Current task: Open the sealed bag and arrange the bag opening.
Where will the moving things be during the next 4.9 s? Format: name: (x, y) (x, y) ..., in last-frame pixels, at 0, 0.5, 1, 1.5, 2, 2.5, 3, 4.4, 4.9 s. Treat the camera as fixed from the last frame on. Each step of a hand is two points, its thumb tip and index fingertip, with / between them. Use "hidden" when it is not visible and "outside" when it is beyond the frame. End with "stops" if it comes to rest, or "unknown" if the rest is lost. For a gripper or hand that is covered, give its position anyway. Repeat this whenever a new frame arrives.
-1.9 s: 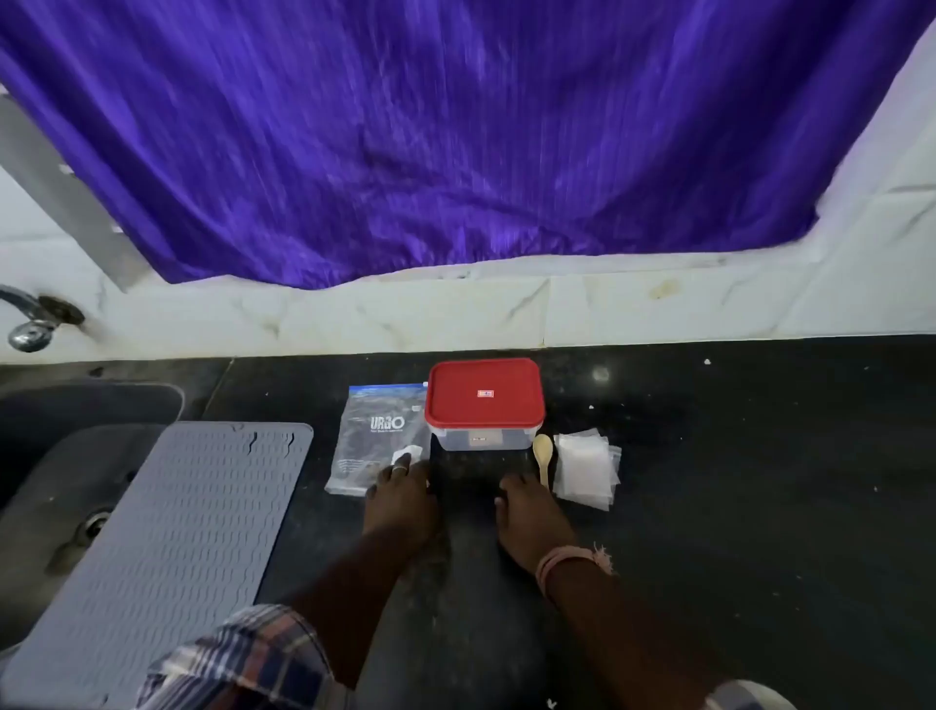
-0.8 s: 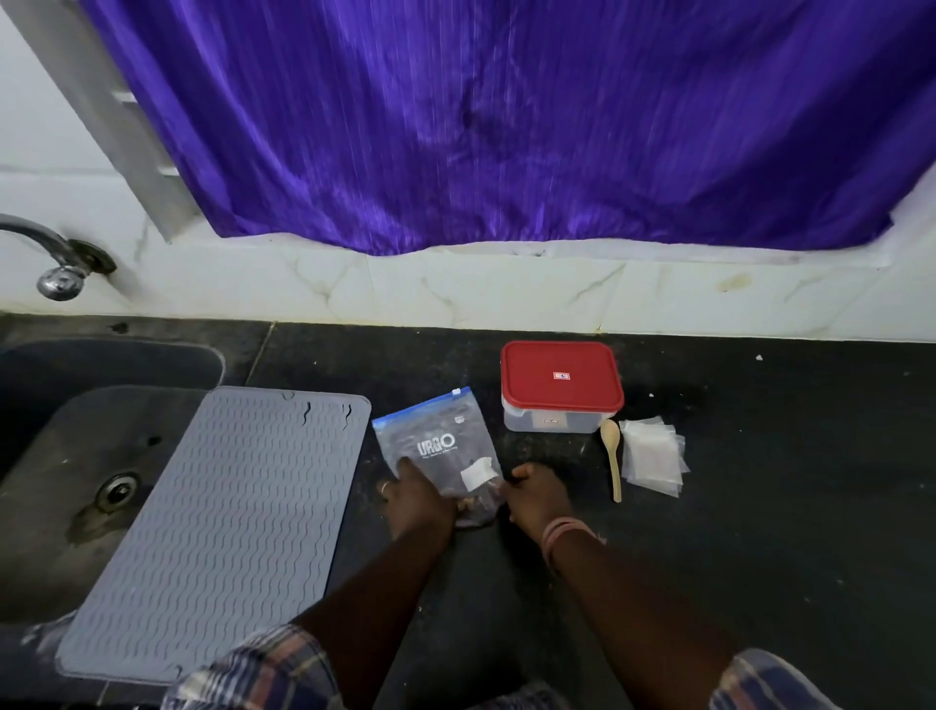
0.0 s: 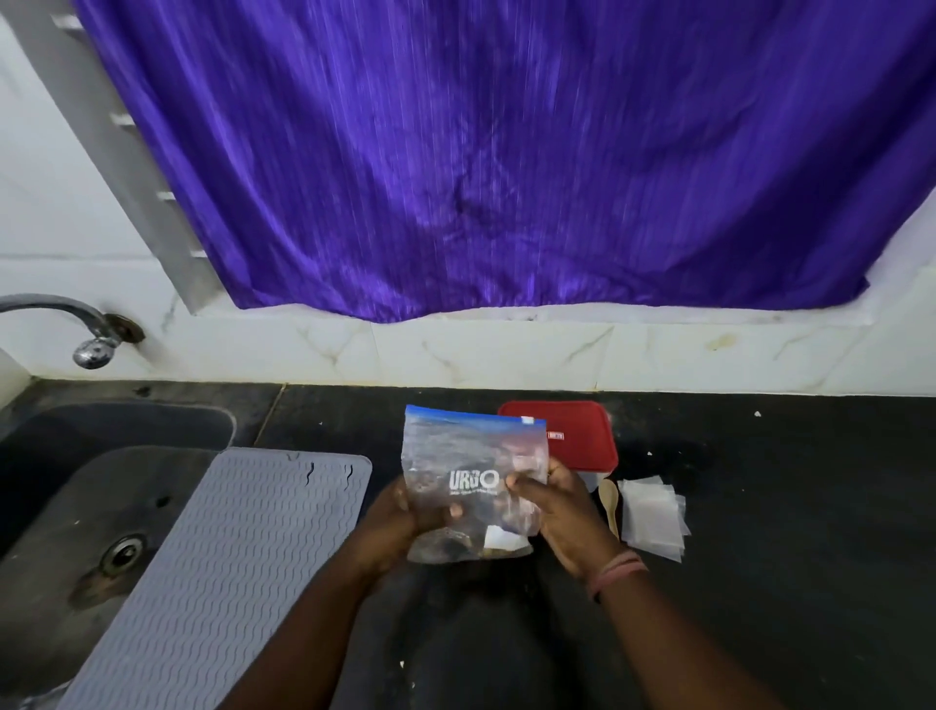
large clear zip bag with blue seal: (472, 485) (473, 453) (500, 487) (513, 494) (540, 489) (495, 516) (522, 535) (487, 548) (496, 545)
left hand: (459, 511)/(457, 477) (445, 410)/(432, 401) (505, 430)/(507, 405) (532, 444)/(529, 440) (466, 451)/(462, 450) (478, 444)/(481, 441) (517, 463)/(478, 430) (474, 513)/(476, 504) (480, 514)/(475, 516)
right hand: (509, 486)/(507, 466) (559, 402)/(551, 381) (535, 425)/(529, 414) (556, 446)/(552, 436) (603, 444)/(606, 436) (525, 497)/(521, 483) (509, 470)/(511, 482) (497, 515)/(486, 504) (517, 504)/(511, 480)

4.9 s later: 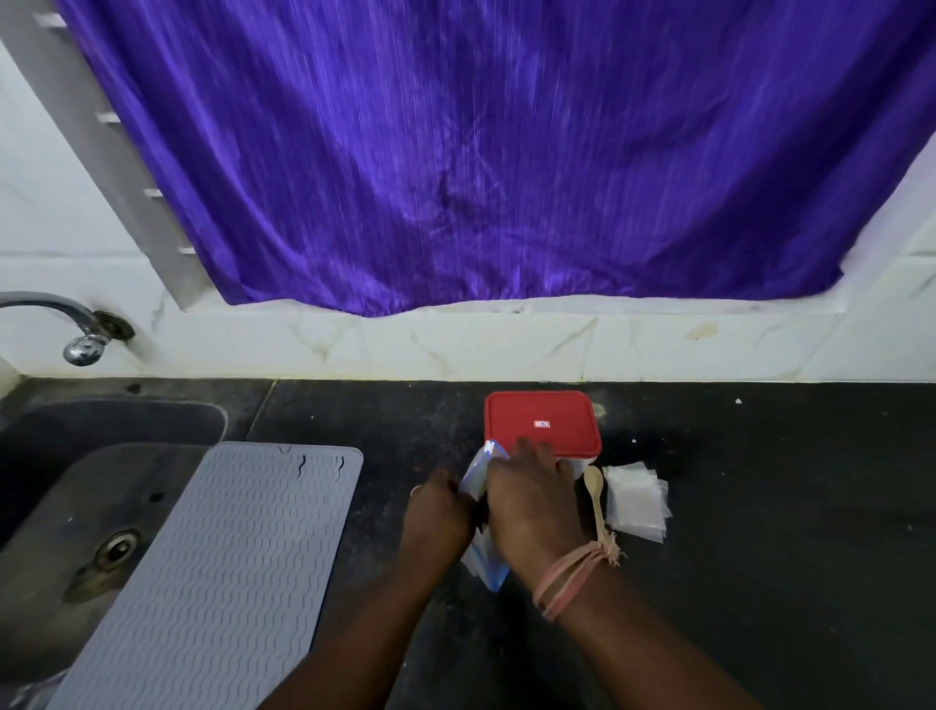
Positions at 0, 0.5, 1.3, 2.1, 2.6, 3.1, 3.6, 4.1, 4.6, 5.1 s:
large clear zip bag with blue seal: (481, 527) (486, 533) (507, 540) (514, 528) (494, 548) (492, 542) (490, 550) (499, 536) (486, 521) (502, 564)
left hand: (466, 499)/(461, 500) (472, 481)/(466, 482) (457, 496)/(472, 504) (490, 518)/(473, 512) (478, 545)/(485, 540) (456, 523)/(492, 526) (457, 521)/(457, 526) (479, 534)/(497, 537) (467, 492)/(476, 522) (485, 555)/(474, 503)
right hand: (500, 487)/(496, 465) (517, 500)/(509, 497) (517, 533)/(526, 533) (507, 485)/(484, 509) (526, 537)/(525, 528) (507, 519)/(482, 538) (497, 535)/(501, 528) (536, 473)/(489, 517) (476, 525)/(478, 542) (520, 551)/(514, 548)

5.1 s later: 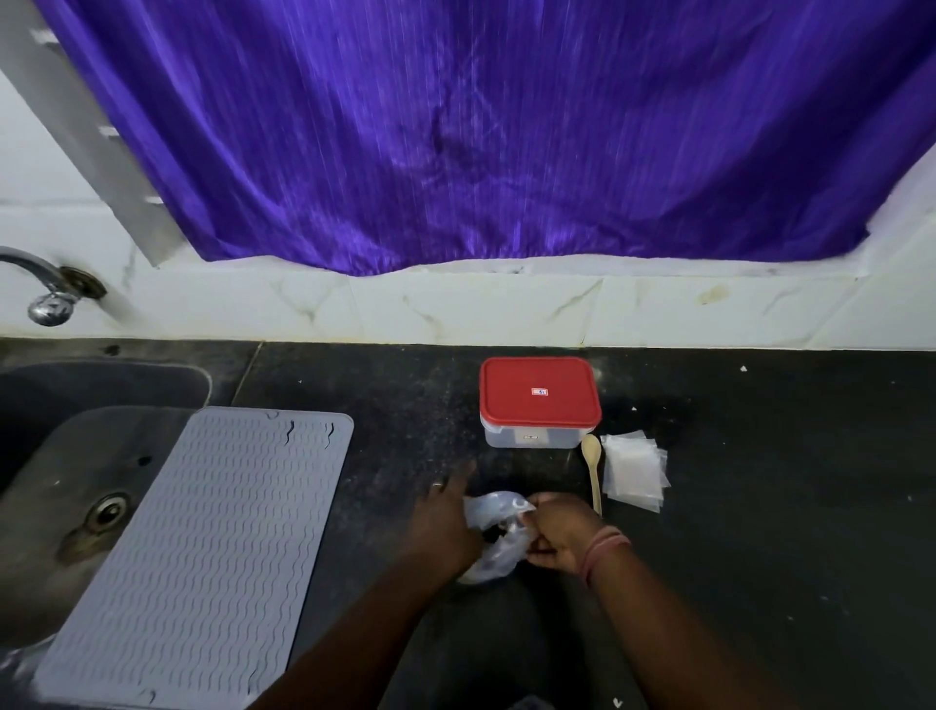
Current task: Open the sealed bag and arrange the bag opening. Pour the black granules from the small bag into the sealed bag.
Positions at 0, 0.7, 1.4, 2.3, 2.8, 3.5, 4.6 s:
large clear zip bag with blue seal: (496, 536) (500, 547) (505, 531) (503, 521) (503, 500) (512, 508) (512, 508)
small clear zip pouch: hidden hidden hidden hidden hidden (634, 460) (526, 473)
left hand: (478, 525)/(467, 472) (483, 533)/(496, 534) (482, 484)/(476, 506) (494, 530)/(479, 510) (473, 486)/(458, 470) (605, 475)/(610, 487) (518, 484)/(531, 481)
right hand: (514, 522)/(508, 519) (538, 550)/(521, 533) (503, 493)/(475, 499) (514, 497)/(520, 498) (612, 491)/(622, 479) (640, 493)/(629, 484) (528, 461)/(525, 472)

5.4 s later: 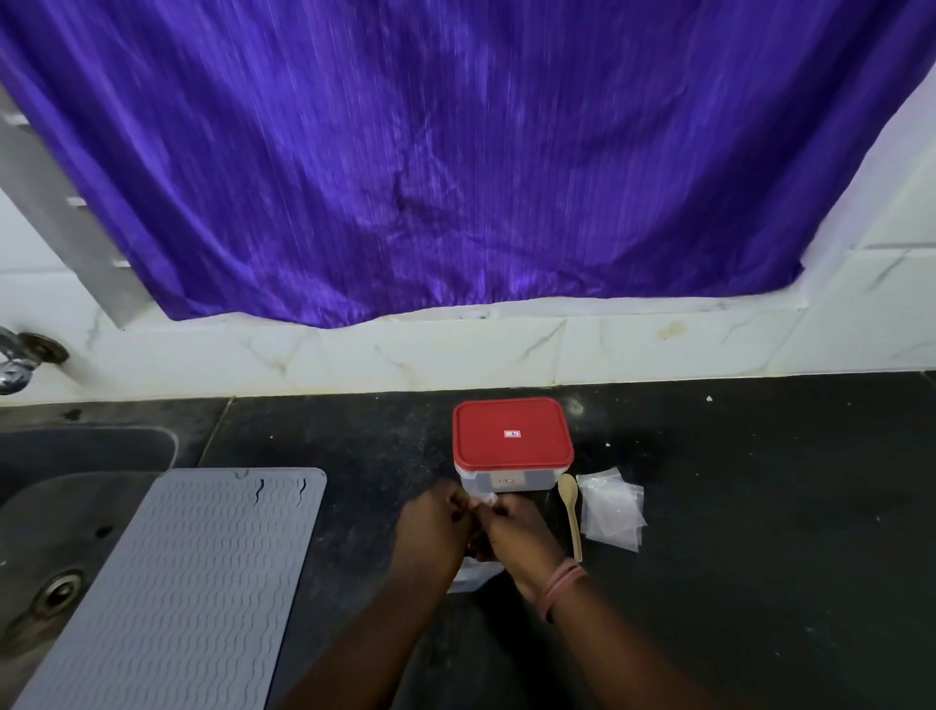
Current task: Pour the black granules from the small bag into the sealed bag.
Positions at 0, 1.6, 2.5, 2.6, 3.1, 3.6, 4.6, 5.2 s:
large clear zip bag with blue seal: (474, 571) (474, 571) (455, 564) (456, 567) (465, 571) stops
small wooden spoon: (572, 512) (503, 527) (476, 560) (471, 571) (485, 577) (490, 566) (485, 552) (471, 543)
small clear zip pouch: (483, 505) (419, 532) (388, 592) (390, 593) (397, 585) (419, 557) (445, 557) (447, 553)
left hand: (465, 514)/(472, 516) (405, 538)/(415, 530) (439, 596)/(444, 585) (437, 595)/(448, 588) (434, 582)/(454, 571) (429, 568)/(411, 539) (446, 551)/(451, 545) (428, 544)/(442, 534)
right hand: (467, 500)/(458, 514) (525, 552)/(519, 533) (495, 563)/(501, 575) (489, 568)/(491, 585) (503, 569)/(497, 573) (526, 566)/(511, 562) (511, 545)/(500, 550) (477, 591)/(468, 568)

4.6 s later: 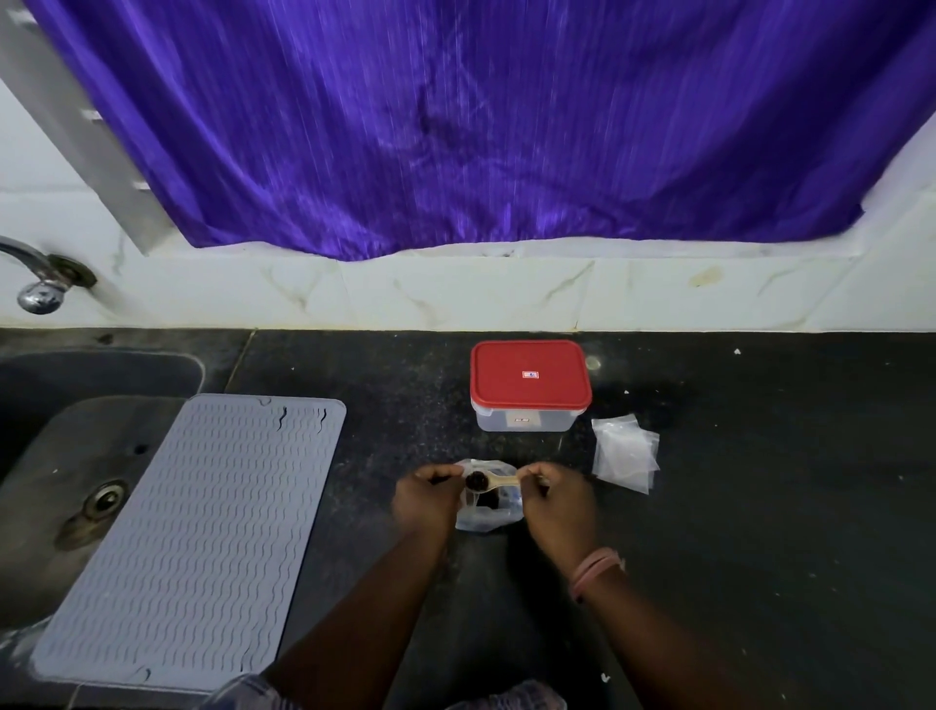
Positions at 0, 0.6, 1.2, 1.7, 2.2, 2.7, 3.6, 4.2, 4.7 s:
small clear zip pouch: (459, 486) (461, 482) (453, 491) (451, 500) (451, 498) (462, 489) (442, 496) (441, 500) (442, 527)
left hand: (461, 480)/(465, 475) (443, 473)/(457, 464) (442, 493)/(453, 482) (439, 493)/(445, 484) (438, 497)/(444, 486) (455, 483)/(453, 476) (426, 483)/(432, 480) (447, 487)/(444, 498) (441, 483)/(434, 480)
right hand: (525, 477)/(513, 481) (489, 516)/(481, 495) (516, 494)/(517, 505) (508, 498)/(502, 508) (534, 504)/(522, 497) (530, 473)/(518, 467) (524, 477)/(514, 469) (507, 495)/(496, 494) (535, 495)/(520, 486)

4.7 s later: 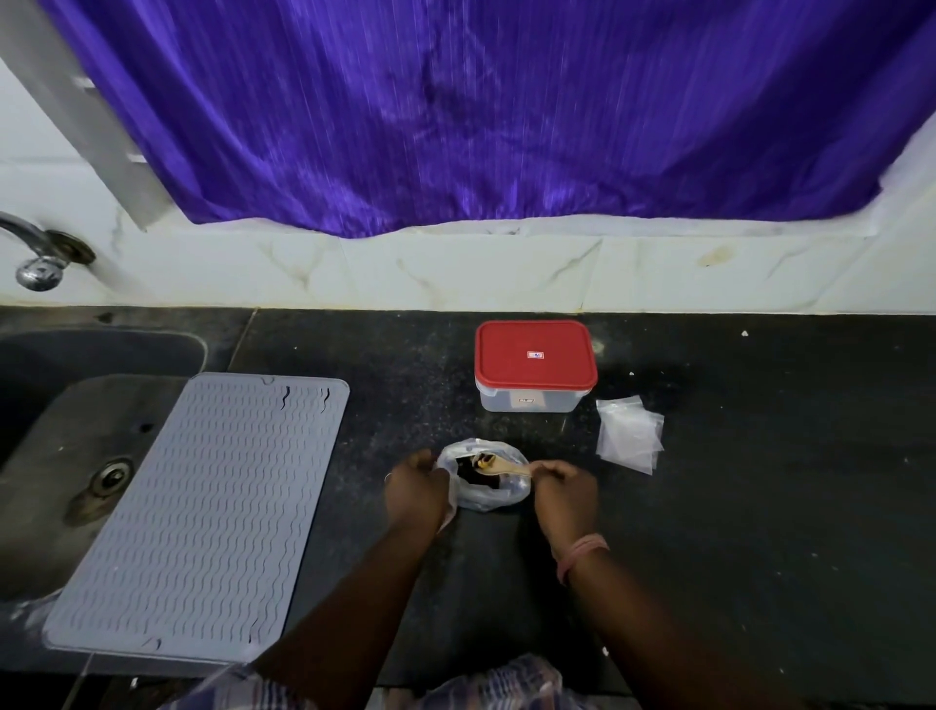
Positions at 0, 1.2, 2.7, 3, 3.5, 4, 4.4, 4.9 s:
small wooden spoon: (506, 467) (467, 467) (502, 469) stops
small clear zip pouch: (446, 505) (457, 473) (476, 408) (487, 404) (492, 412) (508, 408) (520, 404) (551, 415)
left hand: (445, 462)/(438, 459) (448, 468)/(447, 459) (471, 407)/(464, 392) (488, 425)/(476, 425) (496, 386)/(497, 380) (506, 379)/(515, 378) (521, 377)/(525, 377) (539, 393)/(544, 396)
right hand: (539, 474)/(524, 466) (478, 504)/(475, 476) (504, 381)/(495, 388) (516, 374)/(510, 385) (510, 386)/(506, 395) (529, 381)/(523, 382) (542, 379)/(537, 383) (574, 397)/(575, 404)

